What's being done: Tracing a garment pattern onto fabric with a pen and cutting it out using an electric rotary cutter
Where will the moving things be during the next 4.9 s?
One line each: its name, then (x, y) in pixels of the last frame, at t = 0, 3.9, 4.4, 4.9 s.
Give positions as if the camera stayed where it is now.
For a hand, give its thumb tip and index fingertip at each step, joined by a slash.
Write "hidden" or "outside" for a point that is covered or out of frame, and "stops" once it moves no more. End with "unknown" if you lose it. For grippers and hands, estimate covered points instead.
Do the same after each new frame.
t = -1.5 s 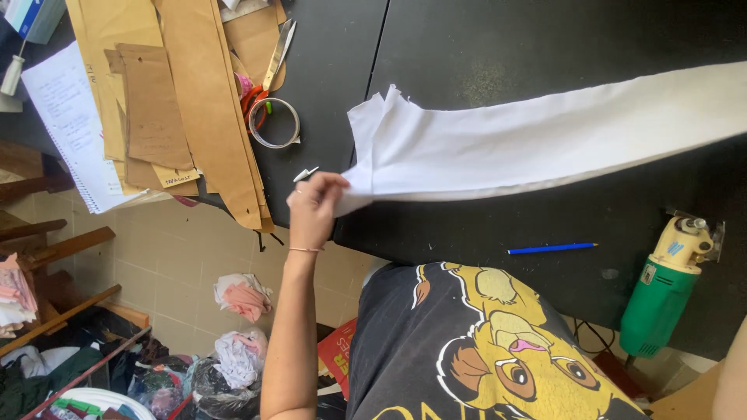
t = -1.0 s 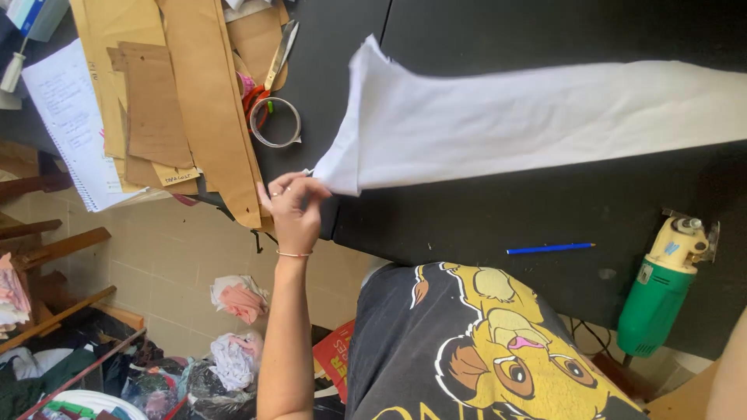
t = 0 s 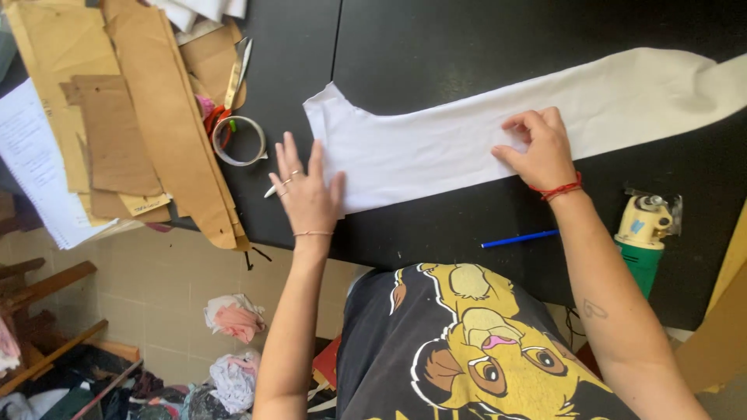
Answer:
left hand: (341, 178)/(318, 144) (334, 163)/(324, 158) (314, 171)/(311, 176) (292, 136)/(297, 128)

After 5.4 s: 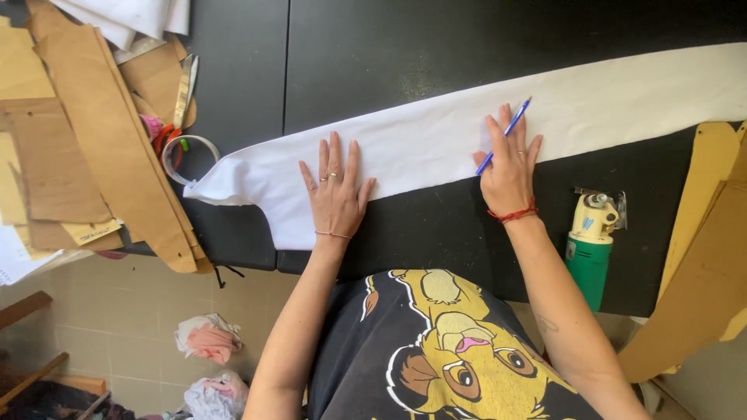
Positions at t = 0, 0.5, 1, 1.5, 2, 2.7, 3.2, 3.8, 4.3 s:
long white fabric piece: (455, 134) (352, 189) stops
blue pen: (504, 135) (450, 228) (394, 214) (302, 202) (418, 171) (490, 166) (546, 199) (518, 153) (508, 146)
brown paper pattern piece: (111, 140) (111, 140) (102, 130) (108, 163) (337, 175) (408, 167) (455, 182) (436, 137) (432, 132)
left hand: (373, 175)/(353, 141) (320, 251)/(322, 247) (157, 211)/(122, 195) (54, 251)/(42, 216) (251, 236)/(264, 210) (310, 266)/(321, 237) (321, 215)/(321, 210) (291, 147)/(269, 131) (291, 142)/(274, 130)
right hand: (478, 152)/(487, 121) (440, 235)/(431, 209) (374, 213)/(378, 216) (287, 195)/(286, 205) (382, 163)/(401, 170) (458, 152)/(478, 161) (520, 185)/(537, 193) (493, 154)/(510, 143) (487, 150)/(507, 133)

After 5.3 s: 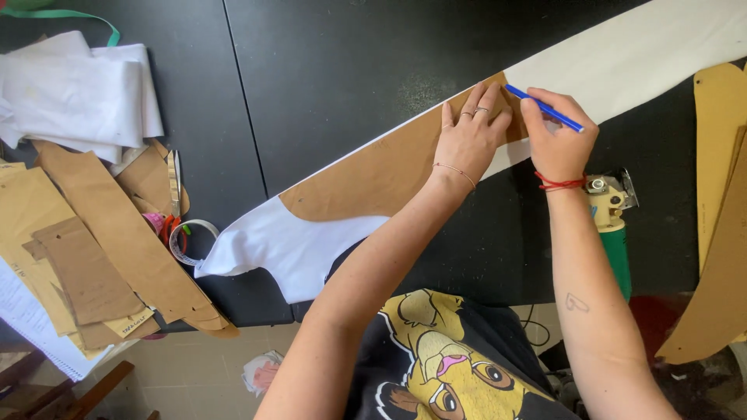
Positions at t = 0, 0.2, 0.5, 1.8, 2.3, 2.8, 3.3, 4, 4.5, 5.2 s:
blue pen: (544, 107) (542, 99) (554, 120) (566, 122) (379, 202) (303, 219) (403, 213) (484, 174) (555, 193) (504, 241)
brown paper pattern piece: (403, 161) (400, 160) (399, 162) (401, 159) (388, 168) (386, 184) (387, 174) (404, 171) (416, 159) (292, 100)
left hand: (489, 131)/(502, 115) (484, 136)/(501, 116) (483, 136)/(508, 114) (466, 157)/(514, 117) (287, 222)/(307, 223) (266, 203)/(284, 208) (267, 207)/(287, 210) (270, 212)/(287, 213) (316, 206)/(290, 191) (242, 174)/(220, 166)
right hand: (531, 99)/(530, 92) (528, 92)/(531, 83) (542, 109)/(539, 104) (541, 127)/(544, 128) (357, 211)/(354, 199) (281, 230)/(272, 228) (382, 224)/(377, 220) (462, 186)/(460, 186) (531, 197)/(548, 219) (579, 260)/(613, 247)

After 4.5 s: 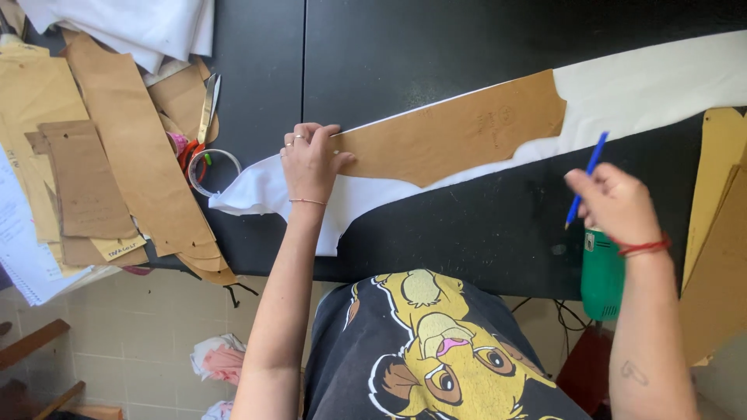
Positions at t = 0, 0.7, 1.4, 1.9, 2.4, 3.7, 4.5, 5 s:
long white fabric piece: (385, 190) (385, 190) (385, 190) (385, 190) (385, 190) (385, 190) (385, 190) (396, 147)
blue pen: (586, 180) (520, 226) stops
brown paper pattern piece: (455, 132) (352, 48) (343, 60) stops
green electric rotary cutter: (601, 266) (609, 245) (585, 211) (591, 180) (611, 151) (581, 99) (481, 221) (471, 201)
left hand: (351, 156)/(333, 132) (292, 103)/(276, 85) (532, 165)/(547, 149) (531, 162)/(542, 151) (532, 162)/(542, 150) (513, 182)/(535, 173) (385, 208)/(392, 200) (381, 209)/(389, 202)
right hand: (568, 176)/(579, 200) (590, 251)/(622, 244) (560, 212)/(587, 202) (573, 178)/(586, 171) (594, 157)/(605, 135) (567, 119)/(584, 91) (470, 241)/(483, 213) (463, 221)/(473, 193)

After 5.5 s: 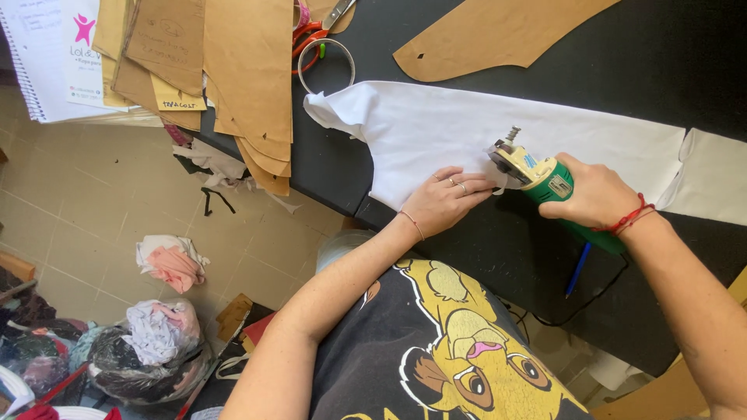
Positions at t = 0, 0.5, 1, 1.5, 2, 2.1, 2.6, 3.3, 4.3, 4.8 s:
long white fabric piece: (537, 134) (531, 127) (531, 130) (533, 141) (521, 149) (521, 149) (521, 149) (625, 151) (608, 164) (587, 152)
green electric rotary cutter: (553, 189) (521, 172) (485, 169) (459, 151) (468, 187) (486, 188) (516, 194) (532, 303) (473, 269) (488, 259)
small white fabric scrap: hidden hidden hidden hidden (312, 190) (250, 230) hidden hidden hidden hidden
left hand: (477, 194)/(491, 192) (436, 189)/(433, 172) (427, 181)/(426, 171) (424, 182)/(421, 168) (281, 208)/(276, 206) (194, 235)/(186, 233) (230, 199)/(222, 205) (479, 176)/(501, 160) (475, 207)/(501, 214) (471, 203)/(497, 215)
right hand: (543, 211)/(552, 177) (510, 193)/(524, 165) (457, 182)/(491, 161) (431, 156)/(463, 147) (438, 197)/(456, 176) (466, 201)/(475, 180) (497, 202)/(508, 191) (517, 296)/(534, 291) (475, 241)/(479, 268) (487, 233)/(492, 261)

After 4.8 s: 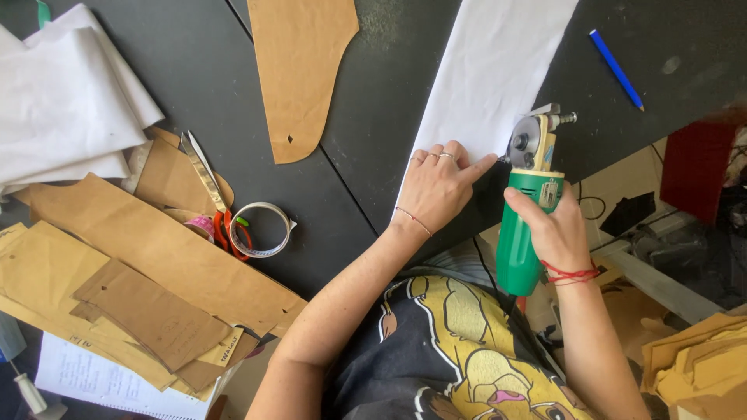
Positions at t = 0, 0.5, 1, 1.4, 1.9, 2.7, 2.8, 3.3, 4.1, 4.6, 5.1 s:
long white fabric piece: (490, 76) (482, 70) (486, 59) (488, 54) (495, 40) (524, 20) (526, 21) (520, 21) (518, 26) (514, 19) (569, 29)
green electric rotary cutter: (531, 201) (538, 174) (550, 144) (558, 119) (582, 91) (616, 78) (614, 76) (585, 66) (592, 31) (602, 9) (727, 56)
left hand: (462, 171)/(493, 157) (460, 170)/(490, 158) (460, 170)/(492, 159) (461, 169)/(492, 155) (481, 165)/(488, 152) (516, 60)/(530, 38) (515, 59)/(530, 37) (516, 59)/(528, 36) (516, 58)/(524, 42) (517, 58)/(528, 36) (530, 55)/(540, 39)
right hand: (503, 191)/(537, 188) (506, 162)/(540, 162) (525, 128)/(548, 129) (540, 105)/(548, 102) (561, 84)/(565, 89) (591, 86)/(601, 71) (587, 84)/(595, 71) (565, 58)/(569, 69) (574, 7)/(576, 26) outside/(586, 14) (694, 68)/(711, 45)

